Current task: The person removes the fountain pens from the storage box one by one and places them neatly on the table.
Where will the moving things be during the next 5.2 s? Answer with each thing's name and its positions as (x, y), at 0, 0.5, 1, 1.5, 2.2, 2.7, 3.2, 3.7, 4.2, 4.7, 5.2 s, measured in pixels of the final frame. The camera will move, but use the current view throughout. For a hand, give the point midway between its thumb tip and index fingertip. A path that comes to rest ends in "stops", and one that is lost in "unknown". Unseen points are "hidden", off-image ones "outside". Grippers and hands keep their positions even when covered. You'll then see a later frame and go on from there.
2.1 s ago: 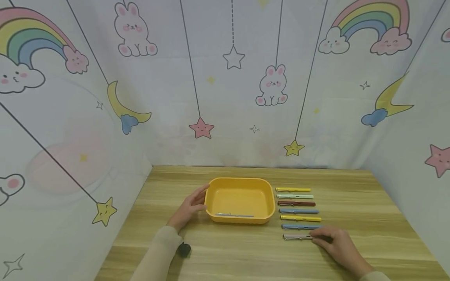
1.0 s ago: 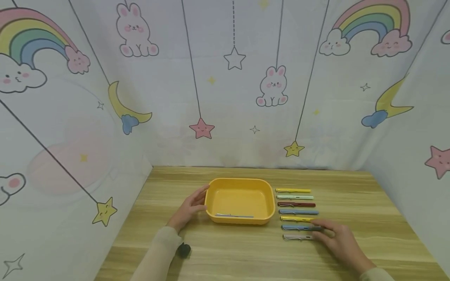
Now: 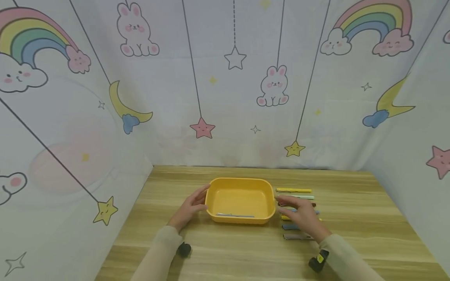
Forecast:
light blue fountain pen: (235, 215) (235, 215) (235, 215) (235, 215) (234, 215) (235, 213) (235, 211) (235, 203) (234, 196) (237, 192) (241, 195)
right hand: (271, 201) (253, 198) (239, 200) (236, 209) (238, 210) (235, 209) (236, 208) (236, 203) (235, 198) (238, 193) (244, 193)

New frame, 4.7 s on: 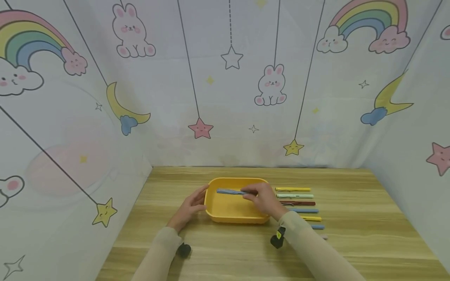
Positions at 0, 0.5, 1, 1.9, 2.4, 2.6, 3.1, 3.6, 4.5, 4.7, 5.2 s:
light blue fountain pen: (236, 192) (240, 195) (246, 193) (261, 200) (279, 206) (284, 210) (297, 220) (303, 235) (305, 245) stops
right hand: (237, 193) (243, 193) (249, 192) (267, 198) (285, 206) (290, 210) (302, 221) (309, 233) (308, 244) stops

